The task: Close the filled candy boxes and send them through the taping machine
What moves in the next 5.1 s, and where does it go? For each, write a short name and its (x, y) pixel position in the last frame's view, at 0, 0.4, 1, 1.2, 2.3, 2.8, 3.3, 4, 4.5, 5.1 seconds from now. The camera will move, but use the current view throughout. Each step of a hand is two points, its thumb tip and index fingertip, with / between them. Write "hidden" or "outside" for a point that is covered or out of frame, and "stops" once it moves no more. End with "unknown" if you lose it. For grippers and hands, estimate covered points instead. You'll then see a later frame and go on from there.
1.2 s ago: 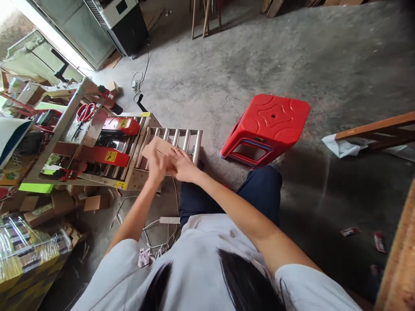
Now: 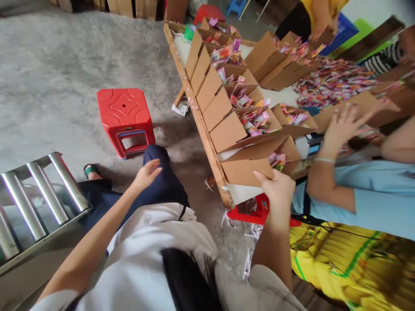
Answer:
cardboard candy box: (259, 164) (258, 176) outside outside outside hidden hidden hidden hidden hidden
cardboard candy box: (243, 129) (243, 129) (243, 129) (243, 129) (243, 129) (243, 129) (232, 131) (135, 170) outside outside
left hand: (161, 169)/(158, 161) (199, 159)/(222, 176) unknown
right hand: (255, 173)/(260, 175) (272, 232)/(264, 237) (40, 203)/(39, 211) outside (32, 206)/(1, 211) (148, 175)/(141, 172) (232, 137)/(242, 131) (172, 201)/(176, 204) (26, 221)/(30, 222) outside

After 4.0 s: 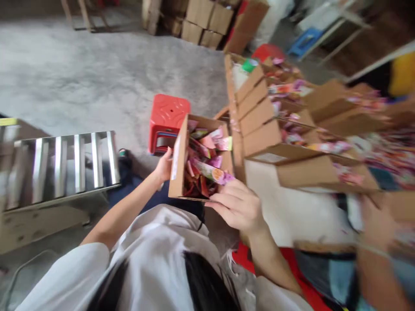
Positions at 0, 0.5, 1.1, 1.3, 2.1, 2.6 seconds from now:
cardboard candy box: (201, 160) (21, 171) (34, 172) (48, 168) (52, 175) (37, 169)
right hand: (209, 201)/(212, 205) (86, 171)/(88, 173) (44, 184)/(56, 186) (45, 174)/(49, 178) (48, 181)/(45, 152) (61, 195)/(56, 165)

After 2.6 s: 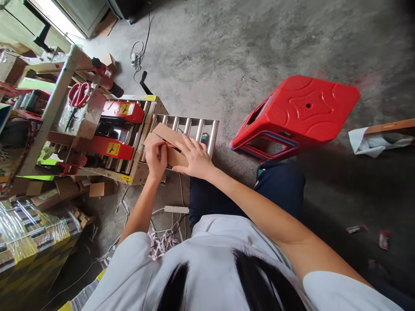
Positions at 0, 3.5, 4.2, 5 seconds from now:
left hand: (160, 144)/(161, 141) (138, 136)/(140, 128) (163, 130)/(169, 129) (152, 127)/(151, 114)
right hand: (173, 168)/(176, 142) (198, 146)/(184, 143) (176, 145)/(171, 147) (185, 159)/(183, 145)

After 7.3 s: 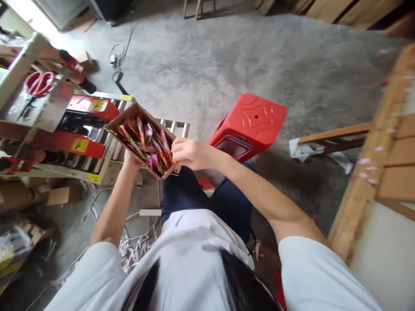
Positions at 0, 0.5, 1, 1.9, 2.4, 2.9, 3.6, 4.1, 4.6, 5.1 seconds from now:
cardboard candy box: (145, 142) (146, 139) (152, 143) (137, 137) hidden hidden hidden hidden hidden hidden
cardboard candy box: hidden hidden hidden hidden outside outside (349, 243) (139, 140) (145, 139) (147, 141)
right hand: (173, 164)/(178, 168) (144, 156)/(139, 141) (150, 142)/(138, 134) (177, 148)/(177, 132) (306, 203)/(299, 196) outside (359, 294)/(324, 292) (175, 145)/(173, 151) (143, 154)/(142, 153) (154, 135)/(153, 126)

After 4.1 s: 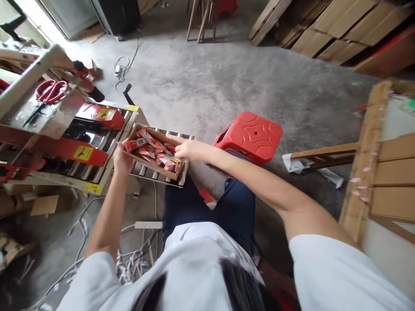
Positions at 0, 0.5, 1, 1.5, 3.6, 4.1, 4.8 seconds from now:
cardboard candy box: (153, 152) (157, 150) (160, 153) (164, 158) hidden hidden hidden
cardboard candy box: hidden hidden hidden hidden outside (344, 242) (154, 147)
left hand: (124, 140)/(135, 140) (142, 164)/(147, 154) (150, 150)/(150, 139) (146, 150)/(154, 146) (268, 205)/(255, 195) unknown
right hand: (184, 157)/(182, 164) (151, 165)/(148, 162) (166, 147)/(165, 138) (158, 157)/(162, 135) outside outside (166, 161)/(157, 146)

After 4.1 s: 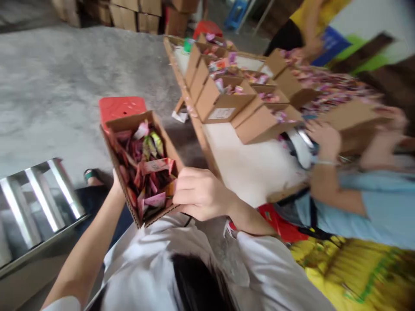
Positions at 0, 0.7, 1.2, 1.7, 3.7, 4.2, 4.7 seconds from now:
cardboard candy box: (144, 168) outside outside outside hidden hidden hidden
cardboard candy box: (266, 124) hidden hidden hidden (266, 124) (194, 156) outside
right hand: (170, 203)/(180, 209) outside outside outside (263, 129)/(272, 126) (211, 198)/(217, 209) (24, 211)/(40, 214)

